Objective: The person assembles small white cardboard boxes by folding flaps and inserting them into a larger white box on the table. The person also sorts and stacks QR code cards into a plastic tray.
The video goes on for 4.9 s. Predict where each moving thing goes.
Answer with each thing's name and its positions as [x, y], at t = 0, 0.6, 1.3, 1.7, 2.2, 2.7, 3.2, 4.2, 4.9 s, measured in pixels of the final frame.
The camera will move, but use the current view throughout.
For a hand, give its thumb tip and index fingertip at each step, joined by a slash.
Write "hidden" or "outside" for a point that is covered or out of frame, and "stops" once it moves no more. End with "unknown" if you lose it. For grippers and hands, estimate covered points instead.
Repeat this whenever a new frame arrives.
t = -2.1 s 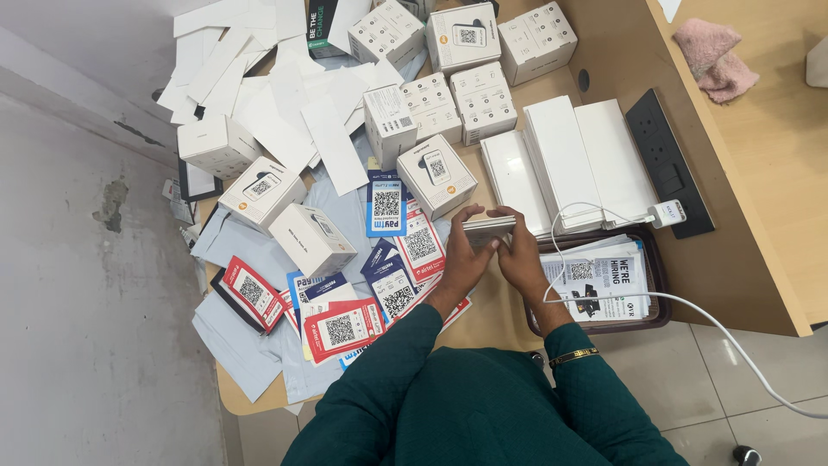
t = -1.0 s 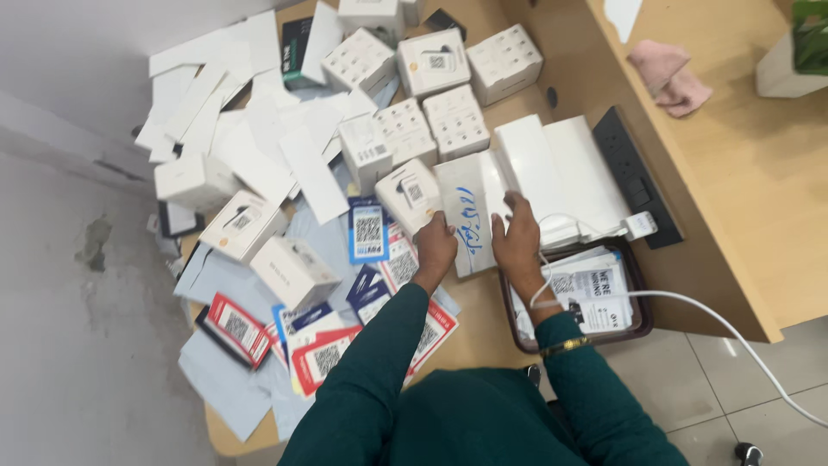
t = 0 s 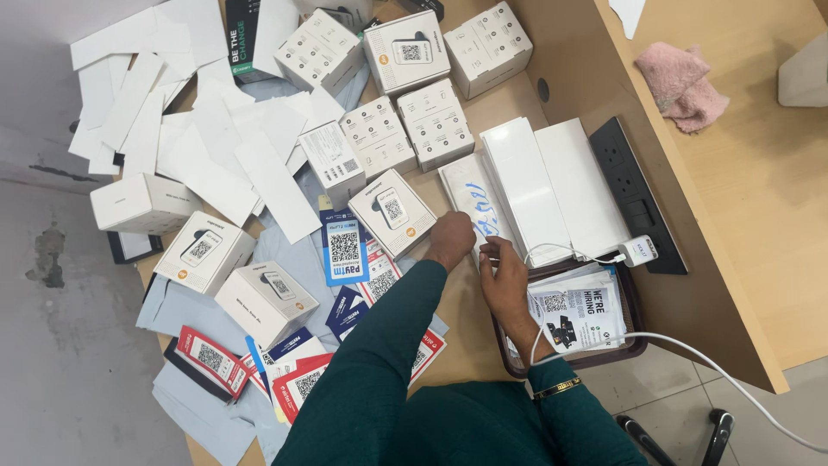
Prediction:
bunch of plain white cards: [274, 189] [274, 189] [285, 187] [284, 178] [294, 177] [274, 223] [344, 248] [443, 274] [443, 272]
left hand: [469, 231]/[463, 233] [379, 242]/[378, 231] [248, 168]/[199, 189] [260, 167]/[215, 169] [295, 198]/[266, 186] [259, 220]/[249, 227] [356, 267]/[335, 250] [439, 287]/[424, 261] [422, 276]/[435, 267]
right hand: [485, 254]/[489, 238] [396, 249]/[400, 231] [295, 204]/[322, 176] [291, 189]/[305, 181] [297, 192]/[306, 185] [286, 227]/[298, 213] [355, 268]/[369, 240] [437, 288]/[440, 265] [455, 267]/[449, 260]

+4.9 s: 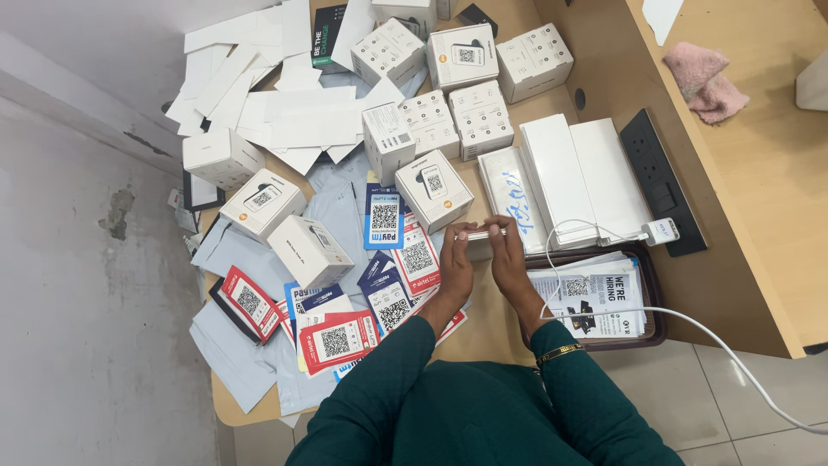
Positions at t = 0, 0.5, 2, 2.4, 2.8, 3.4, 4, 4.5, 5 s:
bunch of plain white cards: [480, 237] [479, 246] [510, 193] stops
bunch of plain white cards: [313, 120] [313, 120] [313, 120] [313, 120] [313, 120] [310, 119] [303, 100] [298, 132] [443, 206]
left hand: [461, 233]/[473, 230] [467, 257]/[463, 241] [514, 219]/[500, 224] [432, 190]/[433, 194] [326, 163]/[324, 161] [323, 161]/[319, 163] [325, 161]/[322, 164] [324, 159]/[317, 153] [445, 232]/[436, 218]
right hand: [493, 229]/[488, 224] [490, 238]/[490, 233] [521, 185]/[527, 176] [428, 173]/[433, 162] [326, 143]/[331, 116] [338, 150]/[332, 98] [328, 133]/[332, 92] [327, 192]/[351, 137] [446, 240]/[462, 213]

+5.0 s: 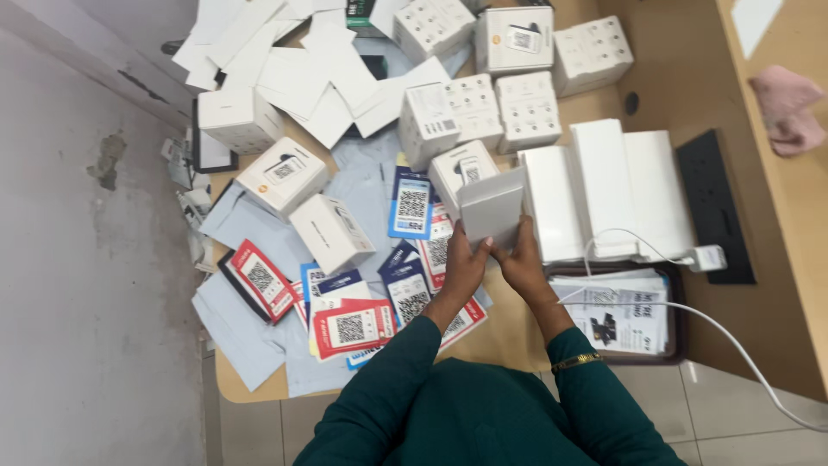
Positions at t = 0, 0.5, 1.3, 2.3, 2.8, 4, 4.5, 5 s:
bunch of plain white cards: [492, 210] [510, 244] [504, 243] [553, 190] [543, 204] stops
left hand: [490, 237]/[480, 220] [499, 253]/[500, 237] [489, 255]/[482, 238] [540, 224]/[525, 230] [508, 248]/[503, 240] [337, 111]/[317, 87] [355, 115]/[340, 96] [356, 142]/[342, 113]
right hand: [488, 244]/[507, 217] [507, 249]/[517, 234] [513, 242]/[519, 229] [555, 230]/[569, 214] [520, 235]/[531, 218] [387, 131]/[388, 143] [382, 115]/[385, 123] [376, 139]/[380, 139]

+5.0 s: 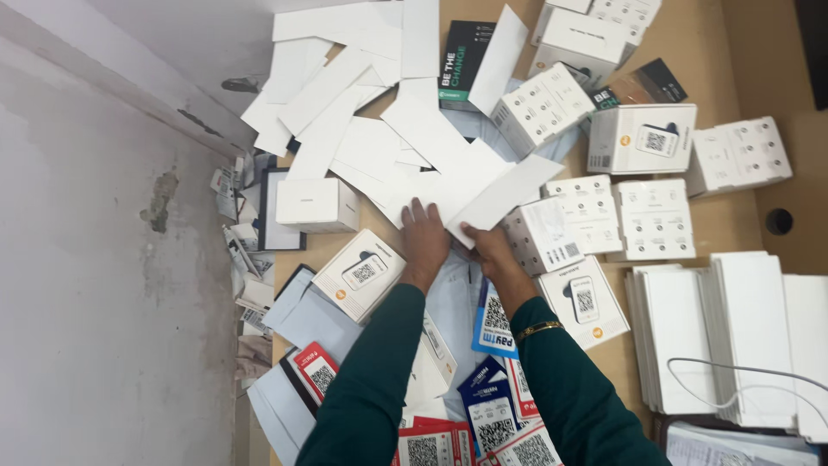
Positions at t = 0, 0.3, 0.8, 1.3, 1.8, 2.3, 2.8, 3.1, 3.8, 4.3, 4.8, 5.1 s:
bunch of plain white cards: [498, 198] [493, 198] [432, 211] [407, 234] [450, 256] [562, 370] [643, 423] [622, 400] [622, 349] [667, 335] stops
left hand: [447, 232]/[435, 200] [440, 239]/[427, 212] [432, 230]/[425, 225] [409, 248]/[405, 242] [443, 291]/[444, 278] [544, 401]/[539, 385] [617, 427]/[620, 402] [588, 408]/[594, 383] [592, 366]/[584, 358] [637, 356]/[617, 352] [570, 345]/[572, 334] [446, 256]/[444, 249]
right hand: [466, 225]/[468, 221] [464, 237]/[469, 228] [449, 237]/[467, 242] [448, 192]/[473, 146] [460, 327]/[505, 280] [567, 396]/[577, 372] [635, 431]/[655, 404] [626, 408]/[628, 395] [677, 369]/[723, 351] [676, 412]/[688, 395] [579, 351]/[586, 334] [469, 253]/[478, 230]

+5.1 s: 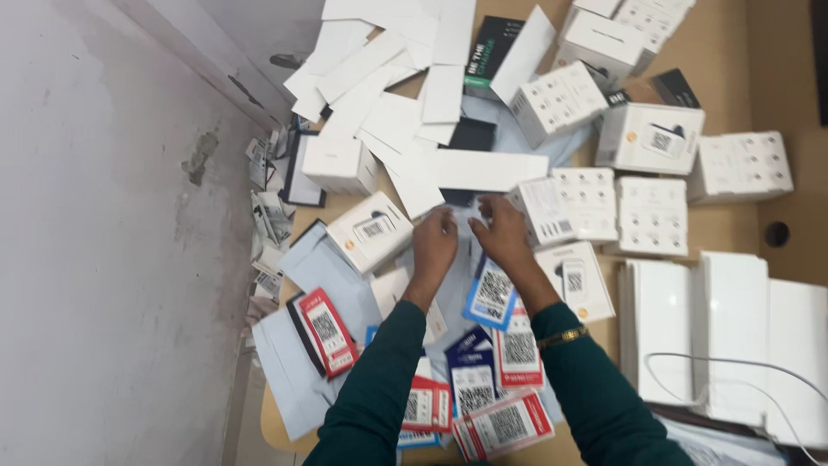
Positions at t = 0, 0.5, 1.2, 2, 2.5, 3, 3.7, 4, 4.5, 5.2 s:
bunch of plain white cards: [483, 171] [464, 168] [441, 170] [535, 285] [589, 350] [578, 360] [581, 335] [617, 324] [636, 323] [636, 323]
left hand: [449, 220]/[448, 214] [393, 158]/[376, 167] [438, 175]/[433, 168] [540, 331]/[526, 303] [562, 364]/[559, 335] [556, 367]/[567, 339] [548, 345]/[549, 335] [571, 316]/[568, 314] [614, 334]/[599, 332] [447, 324]/[448, 318]
right hand: [471, 220]/[481, 199] [450, 185]/[461, 147] [489, 148]/[491, 144] [575, 327]/[572, 323] [594, 366]/[598, 349] [583, 363]/[586, 352] [611, 352]/[627, 337] [660, 371]/[687, 356] [643, 385]/[661, 367] [458, 308]/[466, 289]

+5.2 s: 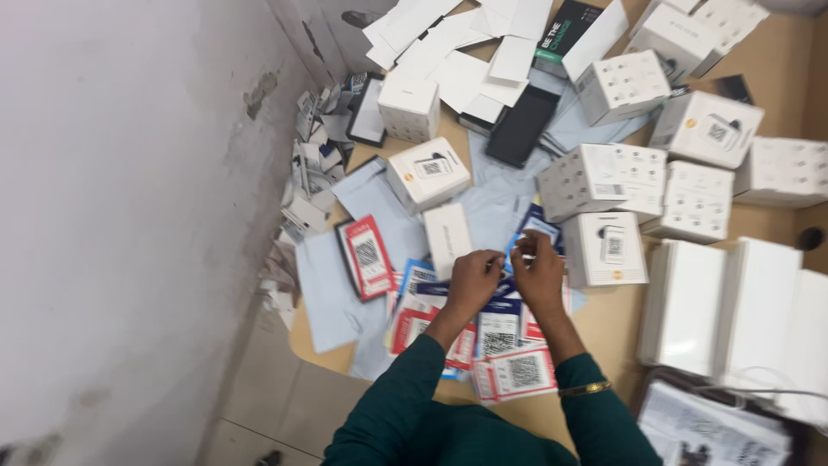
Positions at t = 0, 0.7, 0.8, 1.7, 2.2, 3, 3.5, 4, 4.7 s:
bunch of plain white cards: [467, 82] [460, 68] [458, 74] [489, 110] [493, 217] [606, 358] [606, 353] [627, 310] [674, 307]
single long white card: [512, 60] [512, 60] [512, 60] [504, 59] [507, 81] stops
left hand: [502, 258]/[503, 254] [476, 108]/[465, 93] [472, 109]/[455, 94] [491, 144]/[473, 138] [492, 243]/[480, 231] [578, 348]/[597, 334] [579, 348]/[580, 340] [591, 308]/[590, 299] [640, 313]/[627, 306]
right hand: [514, 248]/[526, 231] [496, 102]/[515, 101] [501, 85]/[526, 83] [521, 133]/[531, 124] [497, 272]/[515, 250] [594, 359]/[600, 349] [607, 360]/[619, 351] [643, 353]/[675, 344] [653, 365]/[678, 355]

